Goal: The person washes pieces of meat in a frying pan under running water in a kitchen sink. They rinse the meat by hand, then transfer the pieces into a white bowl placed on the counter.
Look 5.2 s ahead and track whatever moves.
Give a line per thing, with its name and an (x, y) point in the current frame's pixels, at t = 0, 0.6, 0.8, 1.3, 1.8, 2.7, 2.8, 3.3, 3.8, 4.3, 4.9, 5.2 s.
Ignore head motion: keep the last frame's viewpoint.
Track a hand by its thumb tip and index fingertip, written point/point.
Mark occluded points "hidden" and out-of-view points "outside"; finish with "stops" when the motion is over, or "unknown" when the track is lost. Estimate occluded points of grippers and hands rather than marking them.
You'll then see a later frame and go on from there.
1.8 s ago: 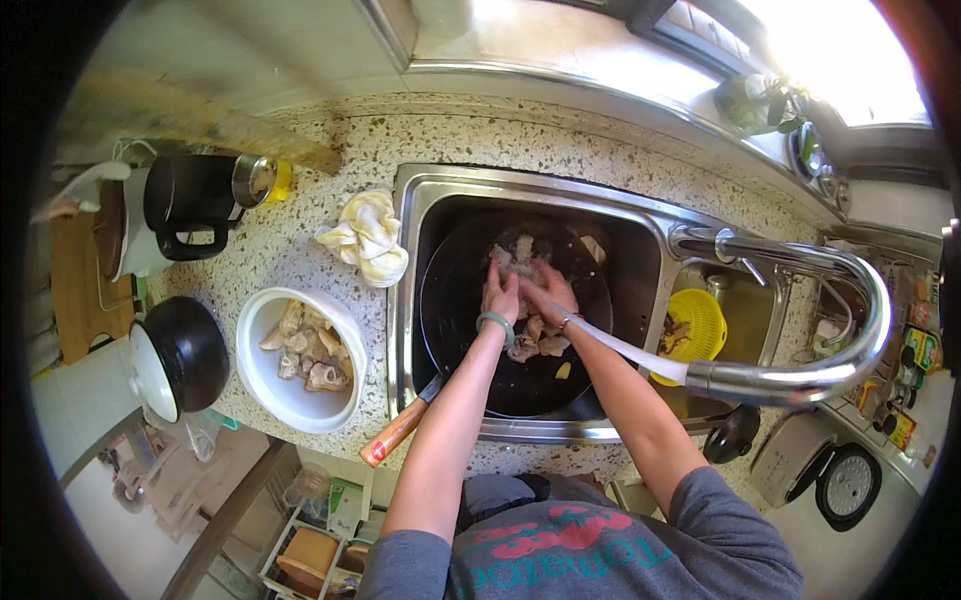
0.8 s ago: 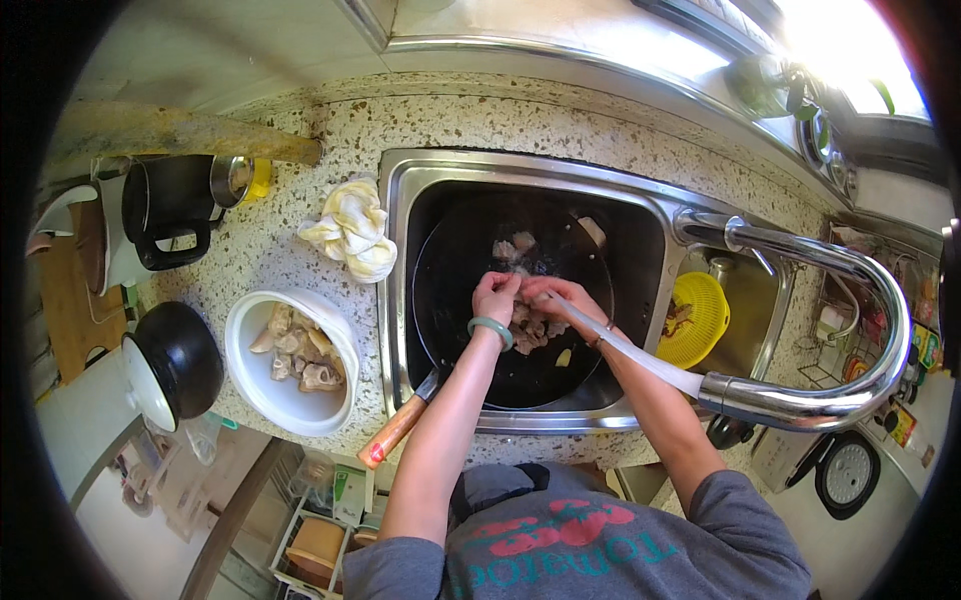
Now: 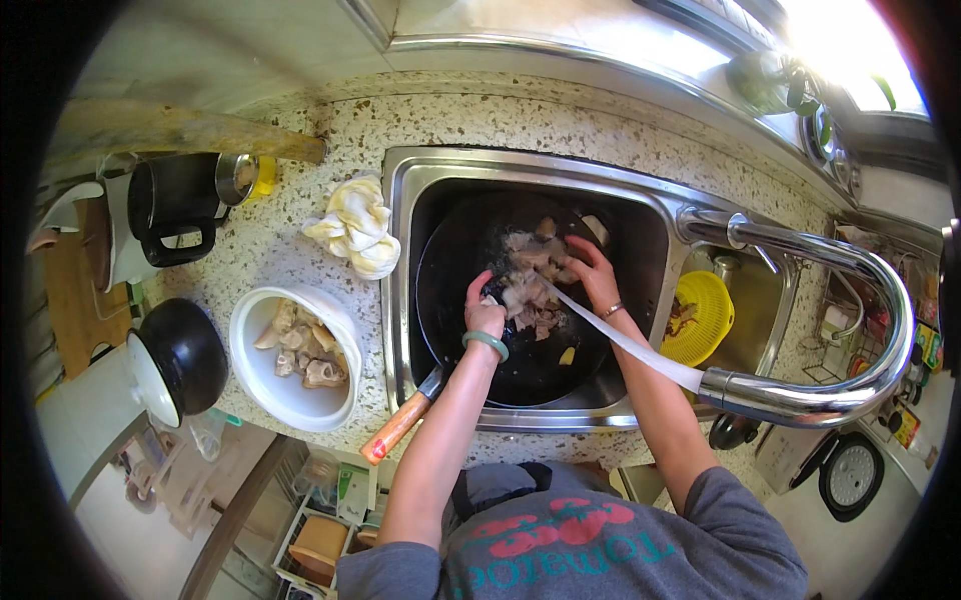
handful of meat pieces: (526, 297) (527, 294) (521, 294) (562, 302) (546, 306) (539, 309) (529, 313) (532, 339) (331, 412) (276, 396) hidden hidden
handful of meat pieces: hidden hidden hidden (527, 246) (527, 246) (527, 246) (527, 246) (527, 246) (527, 246) (527, 246) (534, 294) (536, 307)
left hand: (506, 303)/(490, 274) (506, 275)/(519, 272) (523, 284)/(519, 279) (563, 289)/(559, 273) (509, 256)/(536, 280) (516, 269)/(529, 282) (492, 274)/(526, 284) (500, 298)/(529, 298) (289, 379)/(305, 339) (310, 416)/(308, 363) (520, 249)/(504, 228) (510, 278)/(502, 269)
right hand: (563, 259)/(564, 242) (531, 298)/(533, 281) (529, 304)/(530, 295) (564, 299)/(558, 296) (566, 287)/(542, 288) (559, 277)/(541, 264) (560, 279)/(541, 267) (552, 318)/(549, 289) (344, 374)/(338, 314) (473, 322)/(459, 306) (521, 265)/(526, 243) (562, 279)/(565, 263)

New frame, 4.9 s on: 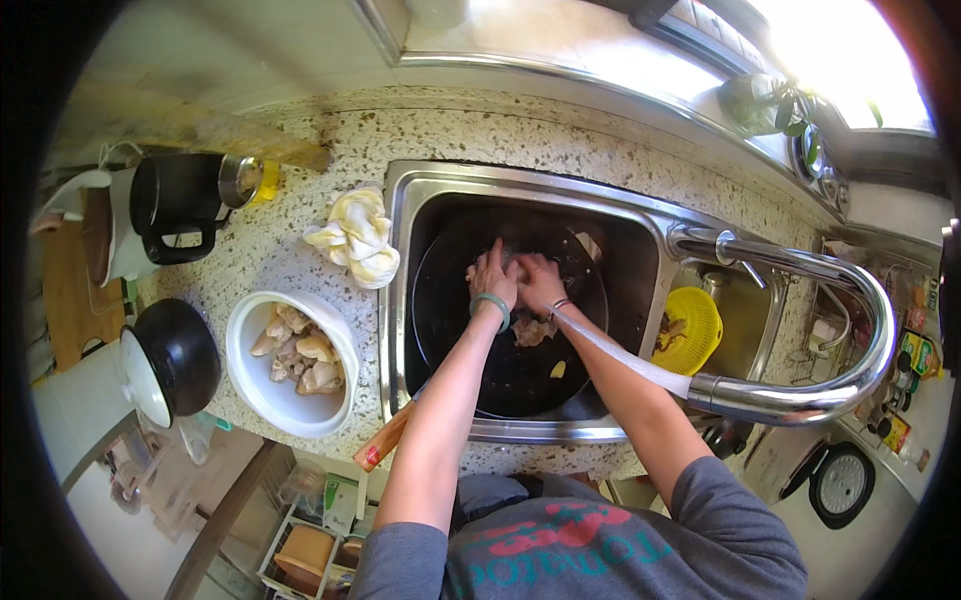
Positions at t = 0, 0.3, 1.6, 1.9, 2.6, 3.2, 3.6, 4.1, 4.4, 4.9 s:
handful of meat pieces: (526, 307) (527, 320) (515, 282) (510, 297) (523, 320) (525, 320) (514, 321) (527, 323) (531, 328) (535, 337)
left hand: (512, 263)/(497, 242) (502, 291)/(494, 283) (500, 277)/(483, 256) (495, 312)/(480, 289) (498, 291)/(517, 300) (516, 297)/(521, 304) (504, 297)/(494, 290) (495, 291)/(516, 296) (511, 301)/(522, 301) (523, 317)/(524, 308)
right hand: (512, 279)/(518, 258) (553, 292)/(556, 277) (512, 264)/(522, 240) (548, 295)/(547, 284) (534, 300)/(529, 288) (529, 293)/(529, 295) (544, 267)/(537, 240) (519, 297)/(519, 291) (532, 311)/(530, 294) (535, 318)/(535, 300)

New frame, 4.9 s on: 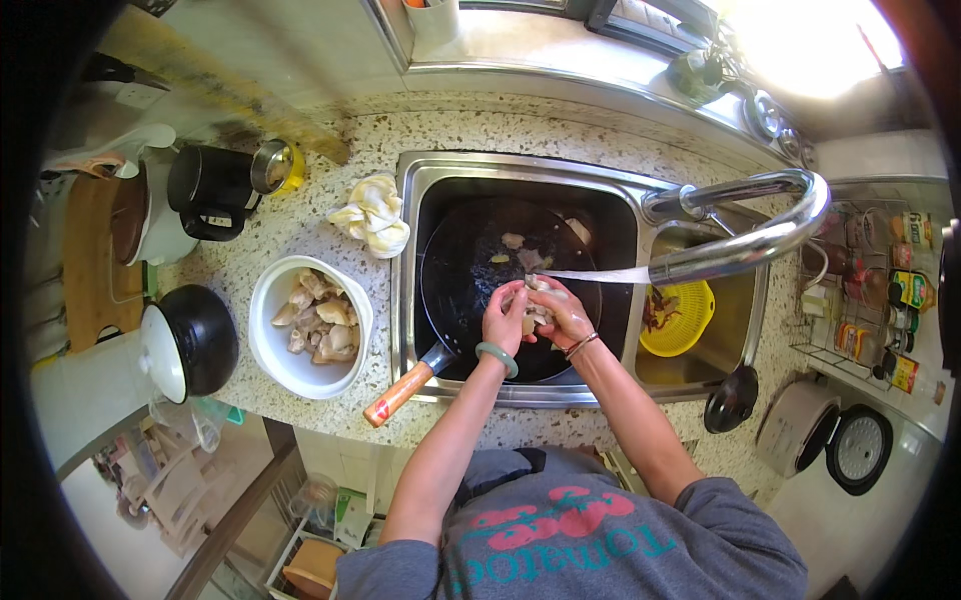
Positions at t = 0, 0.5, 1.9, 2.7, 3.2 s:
handful of meat pieces: (535, 310) (518, 315) (320, 340) (314, 325) (315, 321)
left hand: (522, 289)/(523, 283) (515, 314)/(510, 296) (302, 350)/(303, 336) (312, 339)/(284, 317) (532, 264)/(539, 247)
right hand: (533, 289)/(533, 277) (530, 291)/(520, 286) (327, 328)/(307, 307) (334, 359)/(327, 325) (544, 271)/(544, 264)

